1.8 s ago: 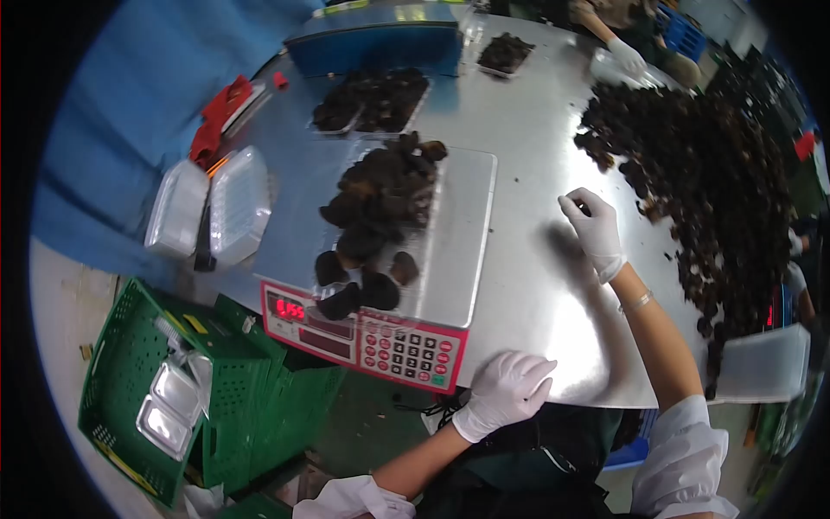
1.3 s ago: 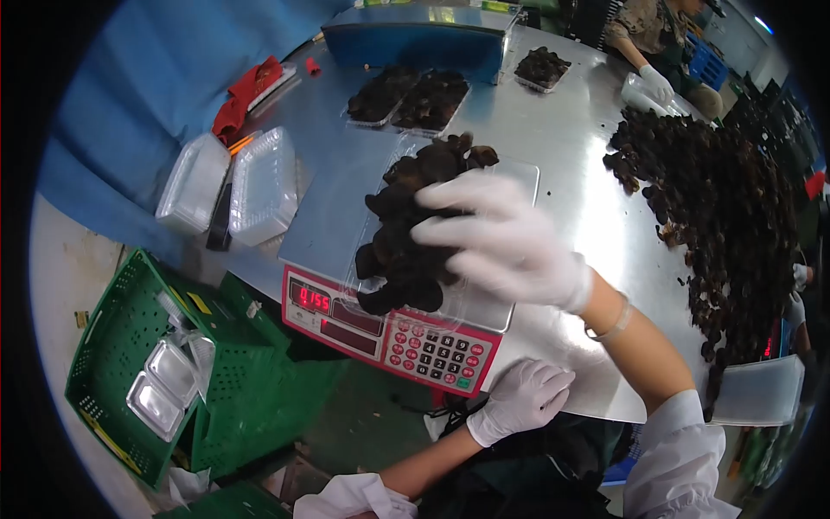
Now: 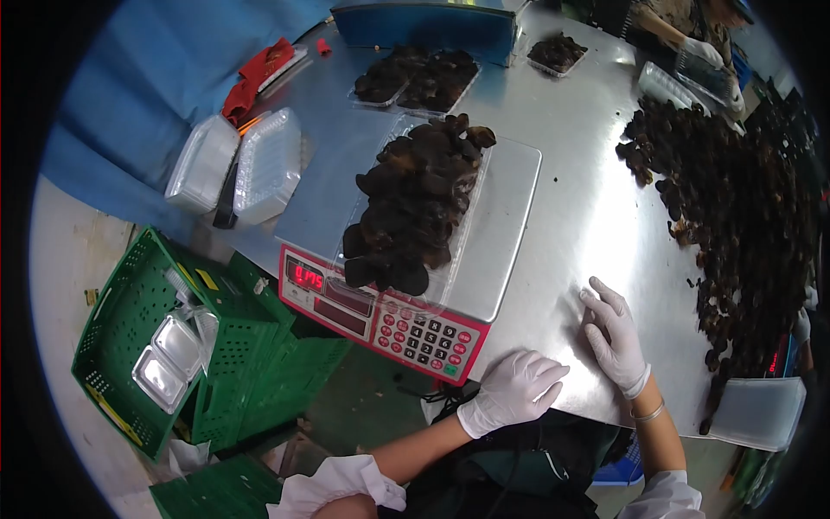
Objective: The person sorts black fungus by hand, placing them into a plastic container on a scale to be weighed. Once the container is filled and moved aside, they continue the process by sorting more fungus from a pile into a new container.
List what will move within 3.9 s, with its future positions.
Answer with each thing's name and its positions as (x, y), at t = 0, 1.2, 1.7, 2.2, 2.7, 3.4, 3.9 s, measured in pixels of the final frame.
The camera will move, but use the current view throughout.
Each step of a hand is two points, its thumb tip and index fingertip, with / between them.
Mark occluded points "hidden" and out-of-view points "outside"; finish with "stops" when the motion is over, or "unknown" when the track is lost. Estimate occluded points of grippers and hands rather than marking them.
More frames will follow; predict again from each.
left hand: (555, 380)/(564, 369) (560, 384)/(567, 375) (554, 369)/(560, 341) (551, 377)/(562, 345) (553, 378)/(565, 348) (556, 377)/(567, 357) (557, 376)/(567, 360)
right hand: (587, 331)/(585, 296) (547, 335)/(545, 299) (551, 338)/(547, 301) (552, 334)/(548, 302) (550, 332)/(546, 300) (583, 301)/(574, 279) (489, 153)/(473, 106)

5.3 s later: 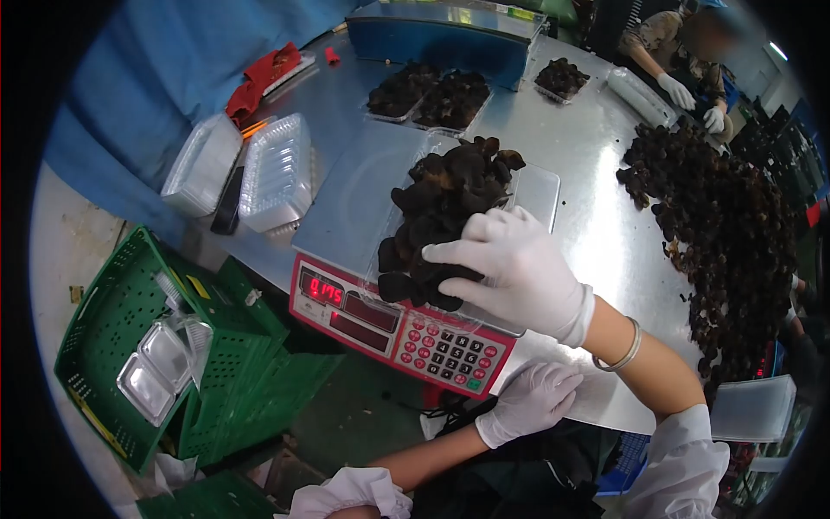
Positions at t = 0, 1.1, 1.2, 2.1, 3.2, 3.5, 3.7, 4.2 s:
left hand: (570, 393)/(579, 375) (569, 393)/(577, 382) (570, 394)/(578, 384) (442, 184)/(445, 145) (416, 272)/(414, 235) (409, 263)/(410, 228) (382, 261)/(381, 227) (386, 231)/(388, 203)
right hand: (453, 283)/(444, 263) (675, 444)/(681, 434) (670, 418)/(676, 403) (585, 320)/(574, 299) (464, 177)/(484, 172) (476, 173)/(485, 164) (517, 163)/(518, 154) (539, 227)/(541, 225)

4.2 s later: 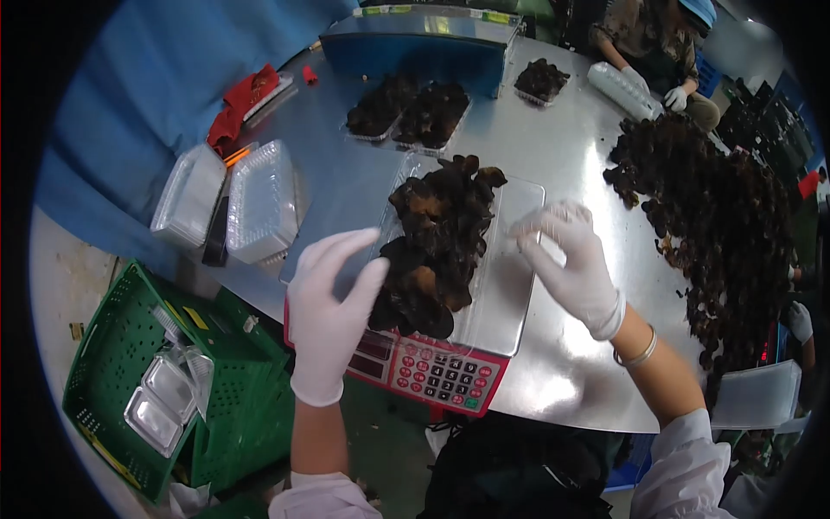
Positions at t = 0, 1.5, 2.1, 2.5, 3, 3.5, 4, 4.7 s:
ruffled dark brown fungus piece: hidden hidden hidden (618, 369) (627, 345) stops
left hand: (369, 265)/(368, 237) (609, 391)/(622, 372) (607, 387)/(622, 367) (609, 375)/(620, 335) (608, 376)/(618, 337) (606, 375)/(619, 339) (606, 375)/(620, 339) (594, 336)/(597, 313)
right hand: (524, 247)/(526, 245) (679, 390)/(688, 371) (677, 290)/(685, 272) (638, 384)/(643, 358) (645, 393)/(650, 371) stops

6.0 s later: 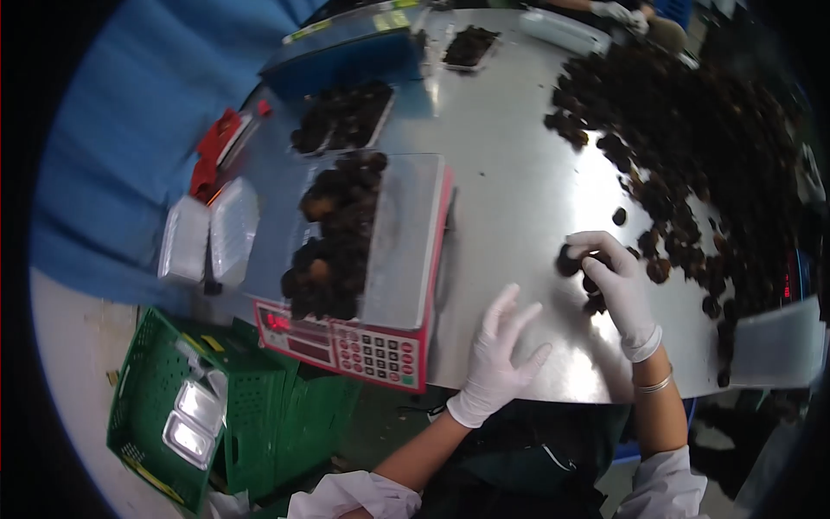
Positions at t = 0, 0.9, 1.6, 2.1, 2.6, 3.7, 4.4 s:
clear plastic tray filled with black fungus: (336, 237) (336, 237) (336, 237) (336, 237) (336, 237) (336, 241) (497, 187)
large dark oblong fungus piece: (569, 259) (307, 220) (303, 227) (303, 227) (303, 227) (303, 227) hidden
small brown fungus piece: (593, 279) hidden (509, 183) (424, 181) hidden hidden hidden
left hand: (545, 349)/(537, 308) (533, 343)/(531, 318) (533, 348)/(532, 322) (535, 348)/(537, 324) (533, 346)/(535, 324) (529, 346)/(524, 325) (538, 350)/(543, 328)
right hand: (583, 264)/(569, 245) (300, 232)/(274, 226) (486, 205)/(469, 189) (392, 198)/(367, 172) (392, 196)/(374, 155) (375, 238)/(398, 236) (541, 158)/(539, 168)

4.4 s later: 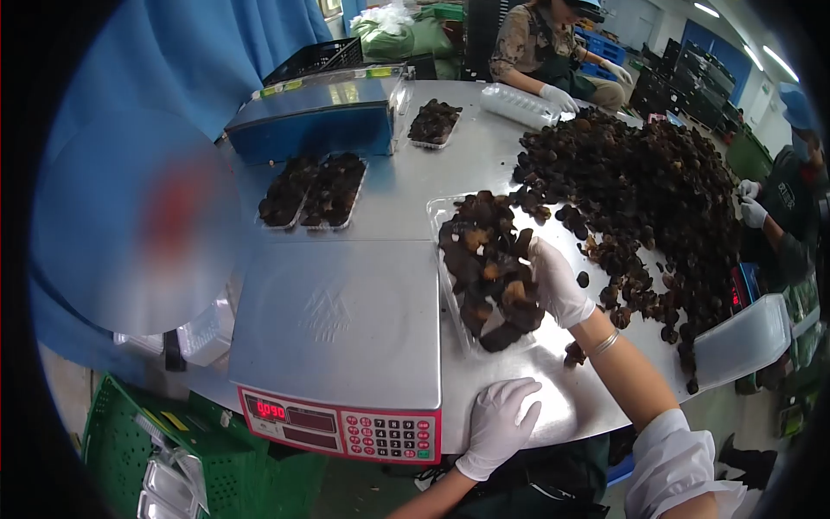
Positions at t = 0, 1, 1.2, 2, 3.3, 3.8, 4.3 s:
clear plastic tray filled with black fungus: (490, 270) (392, 191) stops
empty clear plastic tray: (207, 331) (207, 331) (207, 331) (203, 293) (300, 274) (405, 301) (405, 301)
left hand: (536, 404)/(539, 385) (531, 398)/(535, 384) (531, 397)/(537, 383) (209, 311)/(207, 317) (260, 338)/(253, 345) (561, 392)/(567, 358) (566, 371)/(570, 350)
right hand: (525, 241)/(524, 250) (414, 179)/(414, 185) (423, 192)/(418, 195) (632, 405)/(625, 400) (624, 403)/(623, 396) (618, 344)/(623, 316) (604, 277)/(615, 256)

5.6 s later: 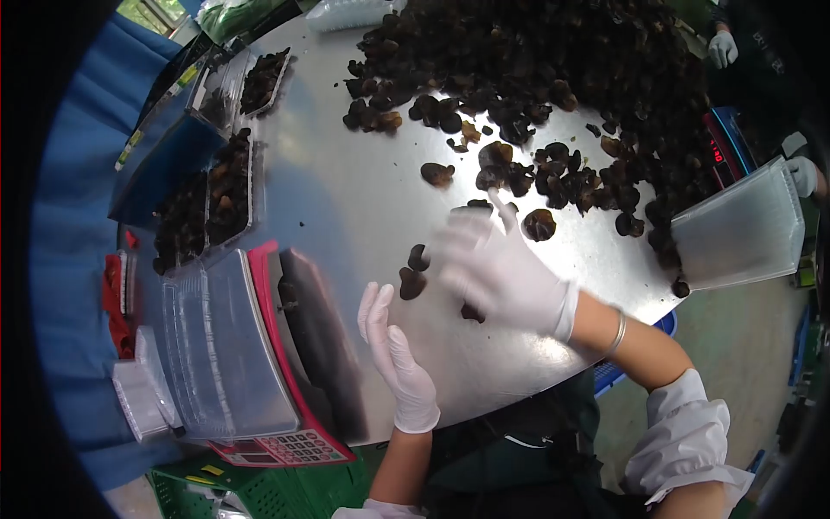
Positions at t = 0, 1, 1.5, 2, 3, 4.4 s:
small round black fungus piece: (419, 257) (419, 257) (419, 257) (413, 283) (389, 326) hidden
small curled brown fungus piece: (411, 283) (411, 283) (411, 283) (411, 283) (424, 342) hidden
light brown fungus piece: hidden (428, 319) (428, 319) (413, 349) stops
rounded dark brown fungus piece: hidden (487, 287) (501, 304) (444, 375) stops
left hand: (391, 323)/(386, 287) (418, 327)/(404, 283) (422, 326)/(411, 294) (388, 331)/(372, 303) (387, 334)/(368, 301) (408, 329)/(388, 298)
right hand: (448, 278)/(437, 253) (517, 230)/(496, 218) (487, 311)/(468, 287) (430, 281)/(396, 266) (442, 328)/(400, 307) (409, 232)/(393, 184)

